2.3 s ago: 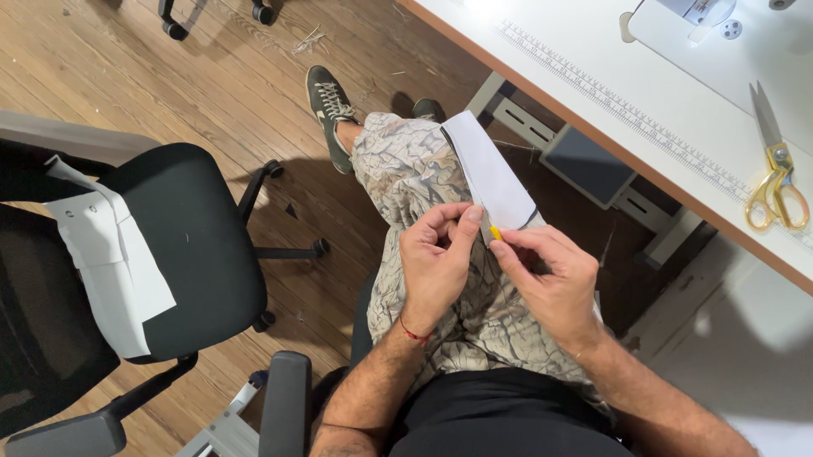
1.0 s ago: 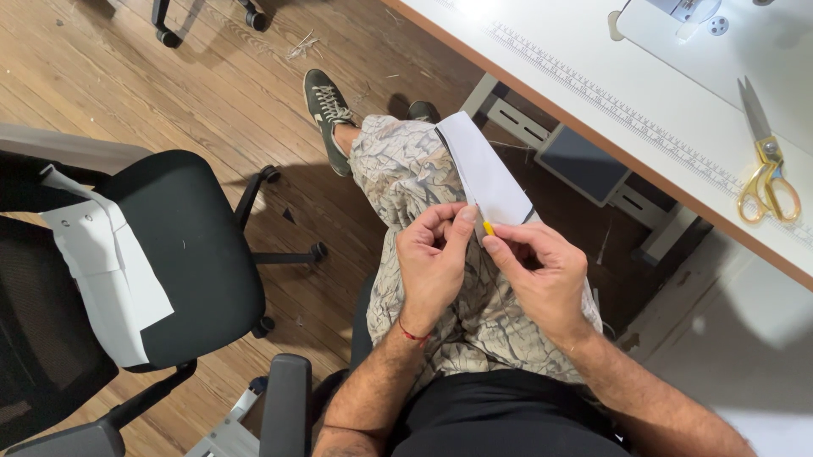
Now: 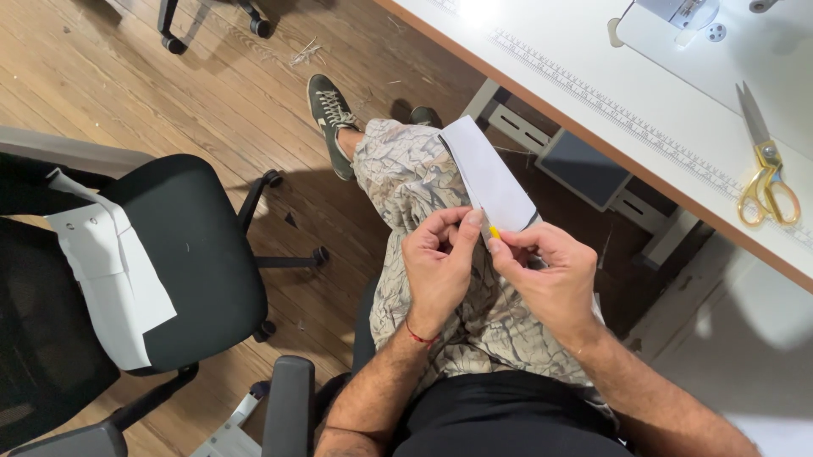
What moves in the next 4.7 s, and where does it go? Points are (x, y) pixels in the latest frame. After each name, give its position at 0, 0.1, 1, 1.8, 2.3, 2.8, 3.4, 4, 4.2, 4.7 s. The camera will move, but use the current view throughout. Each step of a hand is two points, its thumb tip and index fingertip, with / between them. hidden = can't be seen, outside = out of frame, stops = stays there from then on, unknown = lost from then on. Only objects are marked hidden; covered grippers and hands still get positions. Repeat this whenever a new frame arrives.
black and white fabric piece: (489, 182) (488, 181) (485, 176) (486, 178) (482, 181) (476, 186) stops
yellow-handled seam ripper: (494, 232) (492, 229) (484, 218) (487, 221) (495, 231) (511, 164) (485, 166) (487, 228) (483, 228) (479, 227)
left hand: (477, 213)/(476, 213) (478, 213)/(477, 213) (472, 214)/(474, 216) (463, 199)/(466, 202) (461, 202)/(463, 204) (460, 205)/(461, 214) (455, 199)/(453, 213) (455, 204)/(455, 211) stops
right hand: (488, 239)/(499, 232) (485, 238)/(496, 232) (481, 225)/(486, 217) (484, 229)/(490, 221) (492, 242)/(498, 233) (506, 171)/(507, 169) (483, 175)/(484, 172) (484, 234)/(494, 233) (480, 235)/(492, 234) (474, 237)/(485, 236)

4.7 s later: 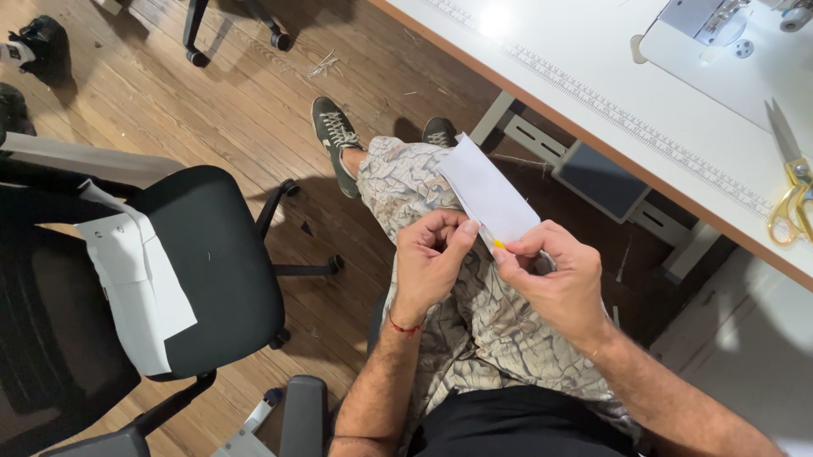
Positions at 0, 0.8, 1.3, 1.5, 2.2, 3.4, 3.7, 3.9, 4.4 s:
yellow-handled seam ripper: (498, 244) (493, 240) (486, 236) (482, 234) (490, 216) (492, 224) (500, 243) (497, 246) (490, 240)
left hand: (471, 223)/(471, 228) (470, 224)/(469, 232) (466, 225)/(465, 235) (465, 225)/(464, 236) (454, 206)/(453, 233) (467, 215)/(461, 256) (472, 220)/(461, 255) (472, 221)/(457, 257) (470, 222)/(453, 259)
right hand: (493, 254)/(504, 253) (487, 247)/(498, 246) (480, 243)/(493, 243) (478, 241)/(491, 243) (487, 224)/(494, 220) (484, 231)/(497, 230) (502, 246)/(509, 244) (499, 248)/(505, 248) (488, 240)/(495, 240)

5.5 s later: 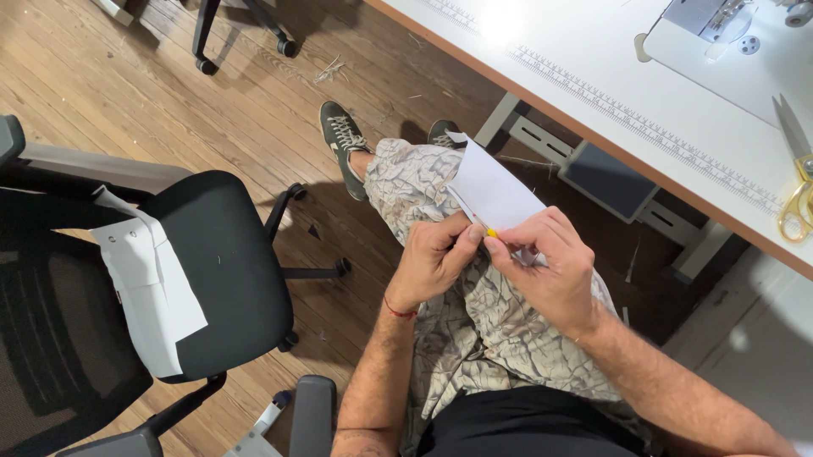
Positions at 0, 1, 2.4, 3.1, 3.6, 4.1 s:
black and white fabric piece: (497, 199) (489, 208) (495, 195) (493, 188) (485, 189) (477, 204)
yellow-handled seam ripper: (492, 234) (490, 184) (498, 227) (481, 213) (472, 212) (449, 167)
left hand: (478, 225)/(461, 256) (456, 195)/(455, 220) (469, 212)/(466, 243) (468, 212)/(462, 237) (453, 213)/(450, 240) (449, 197)/(453, 222)
right hand: (486, 235)/(499, 237) (493, 186)/(491, 184) (499, 229)/(506, 230) (480, 214)/(488, 211) (478, 211)/(477, 203) (452, 166)/(440, 170)

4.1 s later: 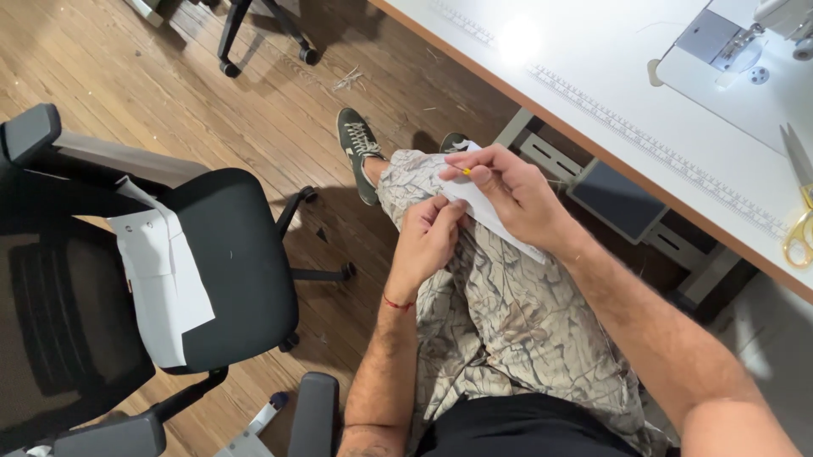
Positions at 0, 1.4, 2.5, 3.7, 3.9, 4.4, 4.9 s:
black and white fabric piece: (490, 209) (507, 196) (506, 196) (489, 224) (491, 224) (492, 214) (518, 228)
yellow-handled seam ripper: (466, 171) (500, 225) (481, 219) (480, 194) (481, 191) (539, 175) (651, 260)
left hand: (462, 202)/(465, 226) (480, 222)/(471, 249) (470, 221)/(464, 246) (451, 213)/(456, 216) (439, 209)/(454, 222) (432, 206)/(445, 234) (480, 283)/(426, 221)
right hand: (469, 170)/(457, 174) (501, 224)/(500, 222) (482, 219)/(480, 219) (455, 195)/(453, 184) (454, 199)/(455, 185) (501, 180)/(509, 186) (566, 263)/(626, 293)

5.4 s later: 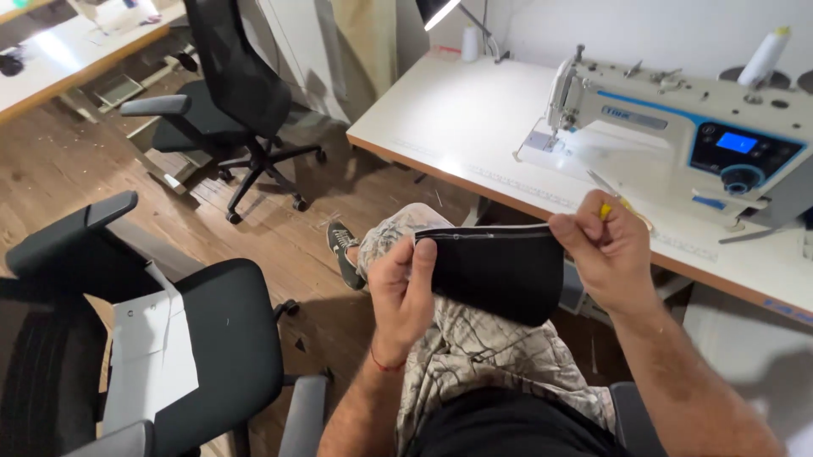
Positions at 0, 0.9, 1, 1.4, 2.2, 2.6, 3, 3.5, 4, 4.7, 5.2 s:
black and white fabric piece: (495, 270) (480, 307) (479, 310) (475, 320) (472, 320) (465, 327) (459, 334) (444, 325) (437, 315) (461, 360) (475, 352)
yellow-handled seam ripper: (605, 211) (612, 245) (608, 246) (604, 246) (589, 241) (571, 245) (551, 247) (521, 230) (506, 223) (542, 278) (571, 285)
left hand: (422, 245)/(438, 265) (425, 265)/(419, 263) (416, 263)/(419, 270) (407, 287)/(410, 275) (395, 290)/(387, 276) (372, 284)/(379, 288) (379, 291)/(387, 293) (293, 284)/(309, 279) (384, 312)/(358, 247) (427, 312)/(426, 307) (406, 275)/(405, 278)
right hand: (556, 211)/(600, 239) (548, 261)/(601, 270) (543, 264)/(596, 272) (542, 274)/(593, 278) (532, 267)/(581, 268) (517, 275)/(565, 273) (494, 278)/(547, 275) (471, 265)/(521, 258) (461, 251)/(503, 247) (492, 299)/(540, 305) (513, 298)/(562, 311)

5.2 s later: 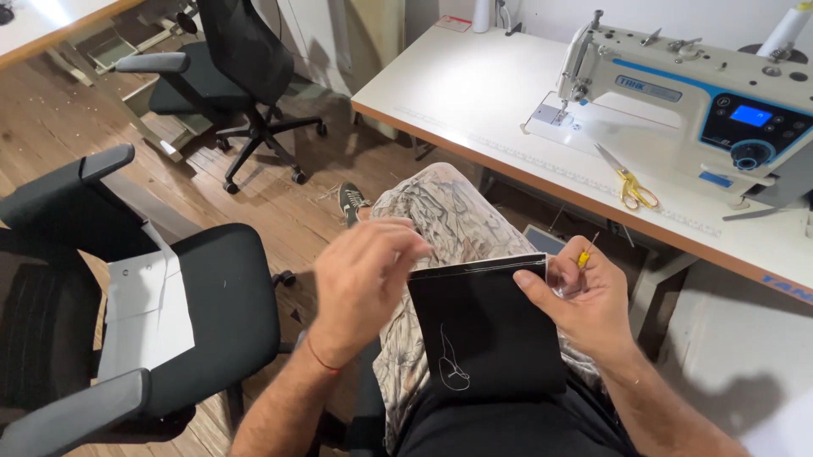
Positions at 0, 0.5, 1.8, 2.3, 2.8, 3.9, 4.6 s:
black and white fabric piece: (486, 328) (484, 315) (423, 296) (425, 299) (422, 294) (432, 306) (444, 305)
yellow-handled seam ripper: (583, 259) (555, 238) (443, 274) (444, 280) (430, 263) (429, 250) (505, 190)
left hand: (422, 244)/(420, 248) (462, 285)/(450, 273) (408, 280)/(412, 273) (411, 282)/(414, 270) (399, 273)/(407, 274) (402, 274)/(408, 276) (409, 275)/(411, 275)
right hand: (525, 274)/(574, 286) (497, 264)/(547, 267) (444, 273)/(452, 273) (446, 282)/(454, 279) (436, 273)/(440, 261) (434, 260)/(437, 250) (481, 221)/(482, 212)

